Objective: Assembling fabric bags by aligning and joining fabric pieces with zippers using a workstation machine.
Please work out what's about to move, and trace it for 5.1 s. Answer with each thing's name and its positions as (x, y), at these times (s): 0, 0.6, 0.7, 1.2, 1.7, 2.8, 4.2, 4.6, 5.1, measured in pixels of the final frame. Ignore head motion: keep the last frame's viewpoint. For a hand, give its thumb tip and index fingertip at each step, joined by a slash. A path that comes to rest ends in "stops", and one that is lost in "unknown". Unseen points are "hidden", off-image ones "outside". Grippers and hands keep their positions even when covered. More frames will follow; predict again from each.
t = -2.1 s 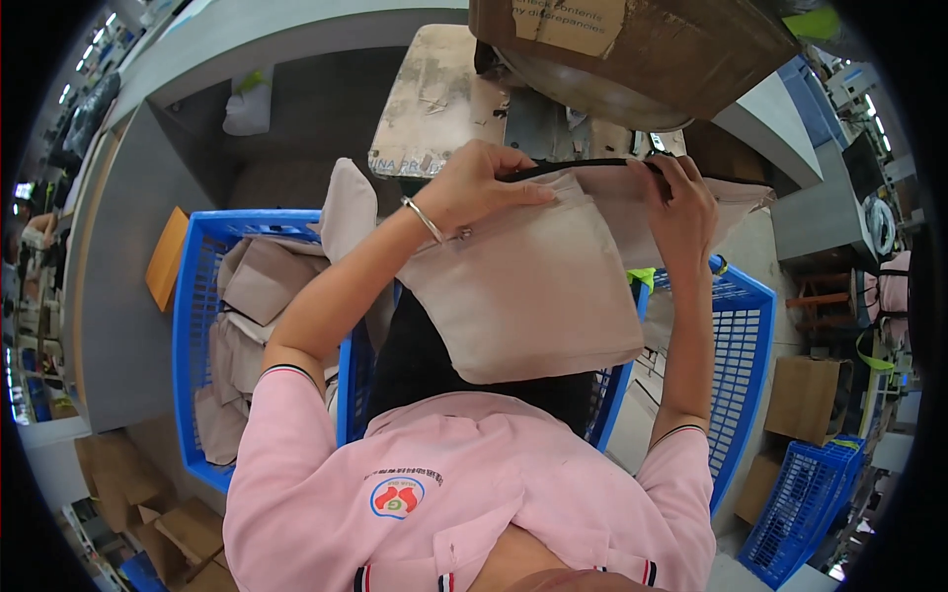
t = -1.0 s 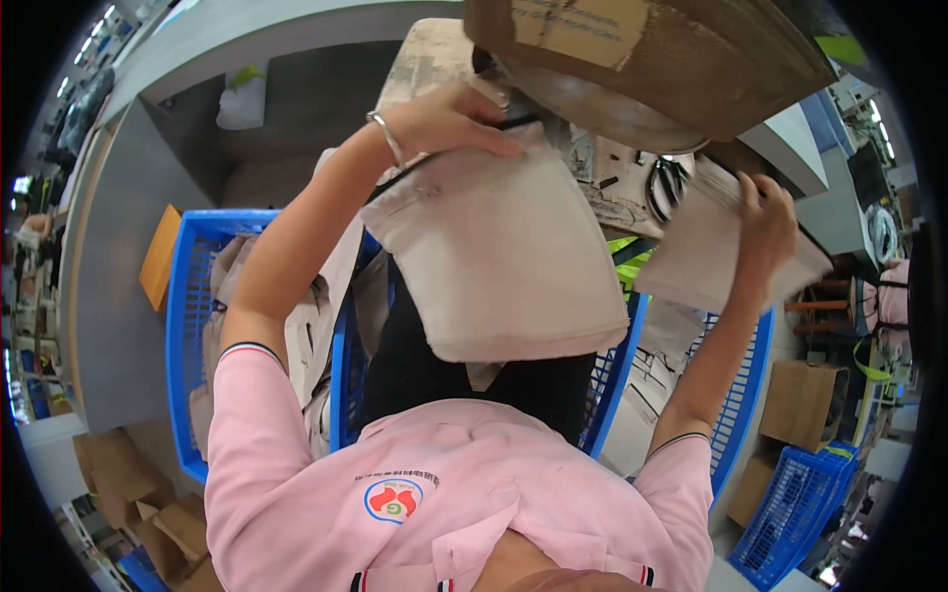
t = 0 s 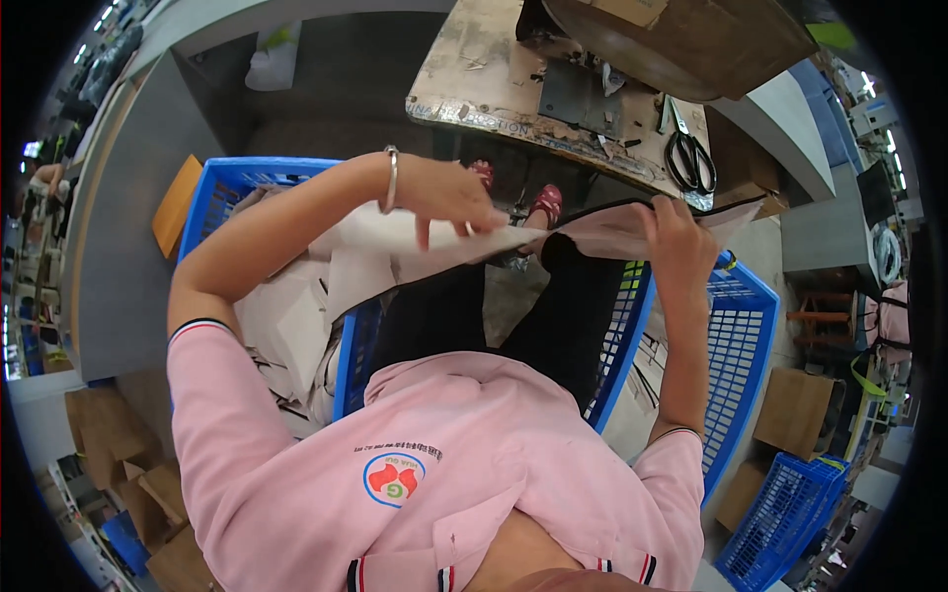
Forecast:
beige zippered fabric pouch: (644, 232) (673, 211) (670, 201) (669, 195) (711, 295) hidden hidden hidden hidden
beige zippered fabric pouch: (415, 244) (465, 266) (488, 241) (493, 211) (551, 219) (595, 300) (678, 274) (668, 188) (661, 175)
beige zippered fabric pouch: hidden hidden hidden hidden (378, 177) (395, 213) (548, 243) (518, 197) (530, 186)
left hand: (500, 223)/(479, 233) (577, 172)/(573, 179) (576, 127)/(574, 129) (583, 101)/(582, 103) (605, 137)/(592, 121) (479, 273)/(489, 248) (555, 219)/(552, 212) (575, 139)/(564, 117) (569, 103)/(566, 98)
right hand: (638, 208)/(657, 215) (683, 163)/(696, 164) (681, 150)/(695, 157) (677, 131)/(689, 135) (756, 218)/(769, 210) (664, 271)/(642, 269) (634, 228)/(632, 207) (649, 148)/(645, 138) (630, 120)/(627, 116)

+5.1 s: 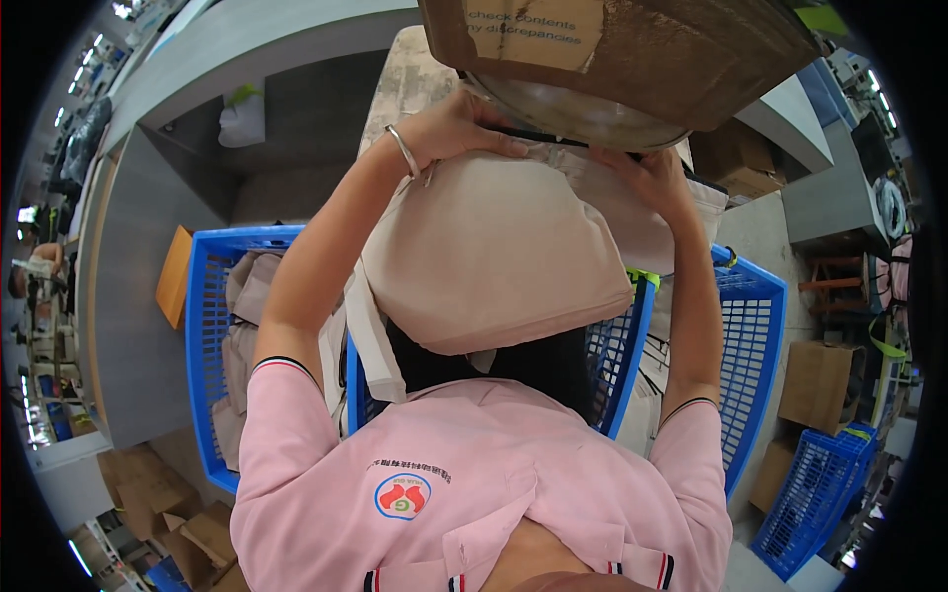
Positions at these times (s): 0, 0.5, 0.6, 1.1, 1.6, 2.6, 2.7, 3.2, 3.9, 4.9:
beige zippered fabric pouch: (640, 210) (681, 221) (738, 271) hidden hidden hidden hidden hidden hidden hidden
beige zippered fabric pouch: (496, 252) (475, 238) (490, 254) (624, 320) (674, 240) (692, 212) (705, 225) hidden hidden hidden
beige zippered fabric pouch: (370, 337) (375, 340) (383, 333) (415, 347) (518, 315) (551, 255) (521, 253) (575, 315) (612, 307) (651, 234)
beige zippered fabric pouch: hidden hidden hidden hidden (324, 282) (331, 211) (323, 221) (356, 248) (385, 370) (517, 287)
left hand: (525, 152)/(524, 140) (499, 143)/(493, 144) (522, 175)/(502, 172) (645, 256)/(620, 241) (543, 238)/(543, 218) (525, 130)/(530, 123) (514, 137)/(516, 129) (610, 254)/(593, 228) (460, 351)/(457, 344) (524, 168)/(519, 146)
right hand: (599, 153)/(596, 146) (696, 157)/(699, 156) (737, 187)/(741, 182) (513, 276)/(513, 255) (624, 191)/(632, 183) (664, 144)/(670, 138) (718, 164)/(724, 161) (494, 300)/(492, 288) (569, 244)/(583, 239) (650, 150)/(657, 153)

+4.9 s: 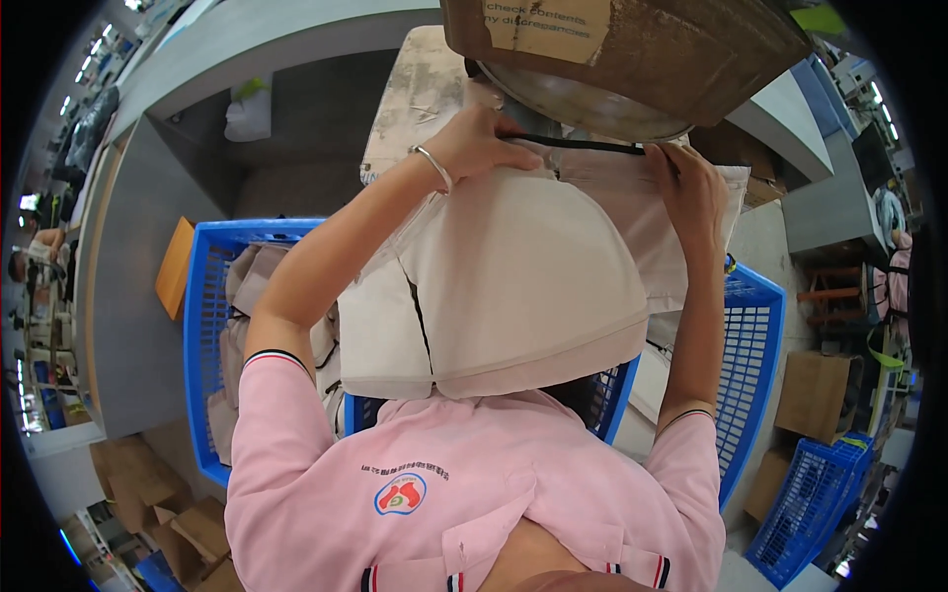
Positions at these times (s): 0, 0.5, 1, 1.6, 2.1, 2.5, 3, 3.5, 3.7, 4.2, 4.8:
beige zippered fabric pouch: (652, 229) (666, 216) (657, 393) hidden hidden hidden hidden hidden hidden hidden hidden
beige zippered fabric pouch: (518, 281) (528, 271) (530, 281) (665, 251) (663, 222) (671, 206) (685, 332) hidden hidden hidden hidden
beige zippered fabric pouch: (379, 329) (381, 328) (375, 350) (509, 308) (520, 284) (528, 275) (506, 315) (553, 340) (543, 339) (548, 342) (550, 333)
beige zippered fabric pouch: hidden hidden hidden (311, 284) (331, 207) (339, 191) (318, 247) (344, 252) (361, 259) (368, 266) (322, 391)
left hand: (528, 164)/(524, 144) (526, 135)/(525, 120) (582, 199)/(551, 185) (525, 245)/(510, 238) (526, 161)/(527, 144) (530, 143)/(539, 123) (544, 209)/(530, 190) (603, 298)/(590, 284) (531, 283)/(522, 279) (454, 328)/(442, 326) (430, 384)/(436, 371)
right hand: (651, 149)/(657, 153) (684, 140)/(692, 143) (637, 256)/(631, 232) (636, 193)/(639, 179) (637, 154)/(647, 150) (650, 144)/(658, 141) (713, 240)/(715, 224) (520, 280)/(520, 257) (533, 304)/(539, 299) (544, 314)/(551, 317) (496, 347)/(503, 345)

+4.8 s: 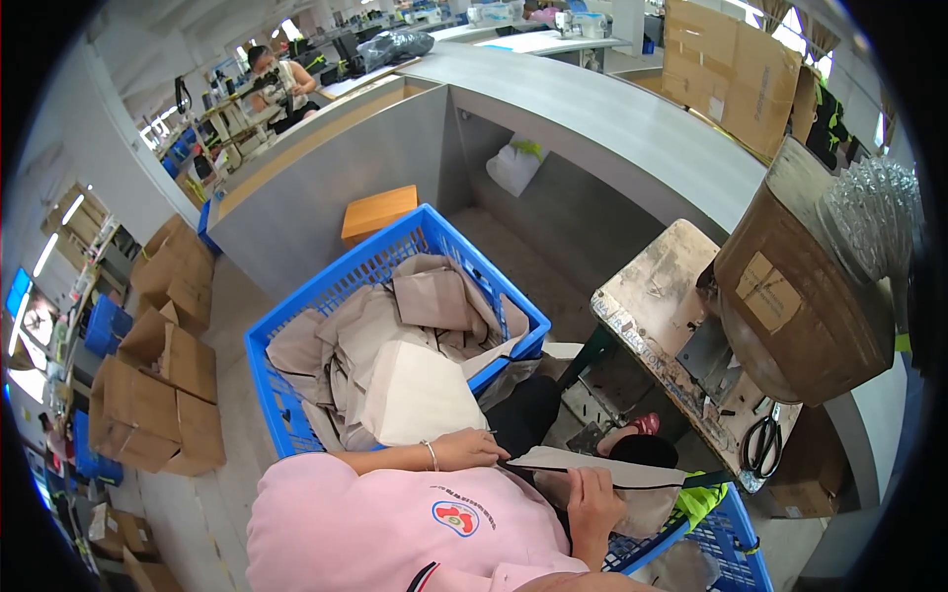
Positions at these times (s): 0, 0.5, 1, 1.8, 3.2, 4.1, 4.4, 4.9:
beige zippered fabric pouch: (615, 491) (621, 504) (638, 524) (710, 475) hidden hidden hidden hidden
beige zippered fabric pouch: (419, 397) (461, 416) (501, 414) (592, 417) (592, 459) (658, 525) (618, 544) (621, 543)
beige zippered fabric pouch: hidden hidden (448, 360) (547, 343) (508, 351) (526, 394) (479, 427) (458, 452)
left hand: (496, 463)/(505, 459) (544, 457)/(536, 449) (585, 483)/(586, 478) (697, 378)/(694, 374) (685, 443)/(683, 434) (582, 476)/(580, 464) (516, 484)/(515, 461) (519, 481)/(519, 479)
right hand: (573, 473)/(579, 476) (625, 479)/(628, 483) (670, 502)/(686, 498) (761, 451)/(762, 457) (681, 471)/(692, 459) (724, 534)/(734, 527) (667, 587)/(675, 582) (688, 551)/(700, 542)

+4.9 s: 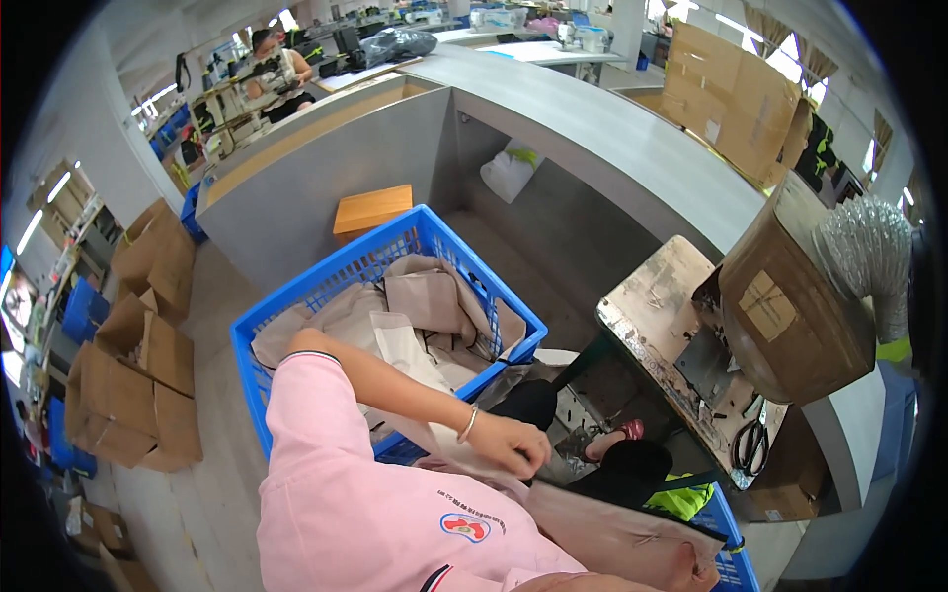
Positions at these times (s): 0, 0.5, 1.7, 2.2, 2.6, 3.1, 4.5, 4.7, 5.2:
beige zippered fabric pouch: (622, 539) (618, 544) (686, 442) (720, 516) hidden hidden hidden hidden hidden
beige zippered fabric pouch: (467, 451) (572, 396) (603, 400) (580, 399) (572, 459) (615, 514) (630, 541) (641, 511) (682, 466)
beige zippered fabric pouch: hidden hidden hidden hidden hidden (494, 442) (578, 470) (589, 453) (625, 425)
beige zippered fabric pouch: hidden hidden hidden hidden hidden hidden (535, 336) (548, 329) (577, 314)
left hand: (529, 480)/(527, 478) (651, 495)/(649, 495) (706, 364)/(713, 363) (682, 335)/(679, 341) (696, 439)/(691, 435) (576, 446)/(574, 445) (661, 474)/(659, 467) (666, 439)/(656, 435) (700, 383)/(698, 381)
right hand: (687, 543)/(697, 535) (665, 501)/(666, 489) (729, 399)/(736, 391) (780, 473)/(786, 475) (651, 468)/(654, 463) (694, 531)/(693, 525) (671, 499)/(677, 474) (694, 453)/(690, 447) (718, 402)/(720, 400)

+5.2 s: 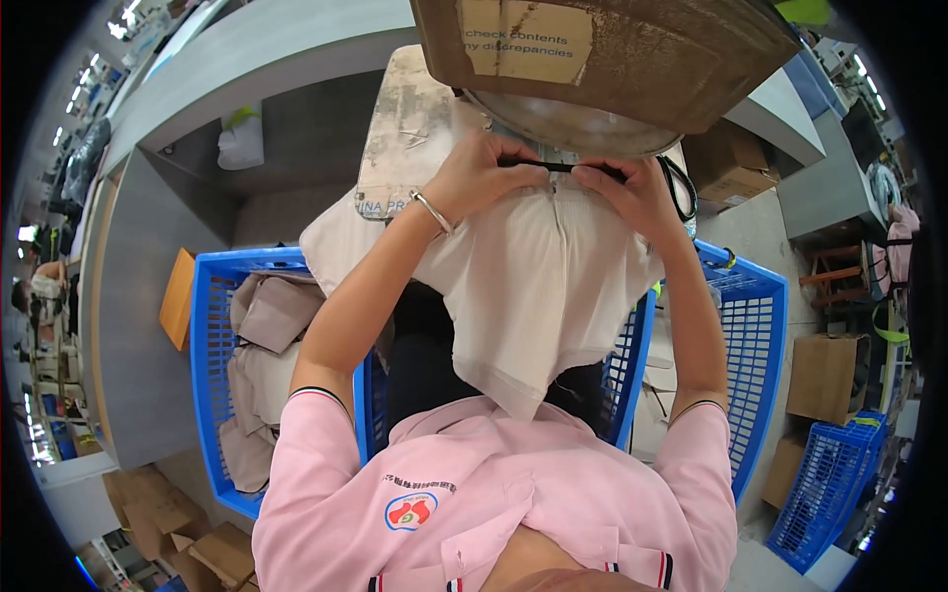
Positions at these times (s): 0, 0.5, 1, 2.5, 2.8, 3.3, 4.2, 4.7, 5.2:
beige zippered fabric pouch: (600, 274) (614, 266) (681, 307) hidden hidden hidden hidden hidden hidden
beige zippered fabric pouch: (496, 289) (515, 287) (536, 302) (628, 263) (638, 239) (638, 235) hidden hidden hidden
beige zippered fabric pouch: (338, 244) (343, 234) (341, 257) (434, 343) (461, 288) (468, 277) (568, 328) (648, 281) (663, 224)
beige zippered fabric pouch: hidden hidden hidden (363, 420) (400, 398) (409, 394) (392, 369) (483, 335) (521, 286)
beige zippered fabric pouch: hidden hidden hidden hidden hidden hidden hidden (334, 285) (331, 243)
left hand: (538, 177)/(535, 172) (541, 145)/(545, 138) (576, 224)/(565, 215) (507, 241)/(513, 229) (530, 164)/(526, 158) (531, 142)/(535, 138) (531, 275)/(527, 261) (499, 245)/(496, 228) (529, 157)/(528, 152)
right hand: (580, 178)/(583, 170) (589, 158)/(587, 146) (714, 242)/(715, 227) (626, 204)/(634, 198) (642, 158)/(650, 156) (650, 151)/(654, 141) (660, 262)/(663, 277) (750, 239)/(737, 238) (756, 193)/(743, 186)

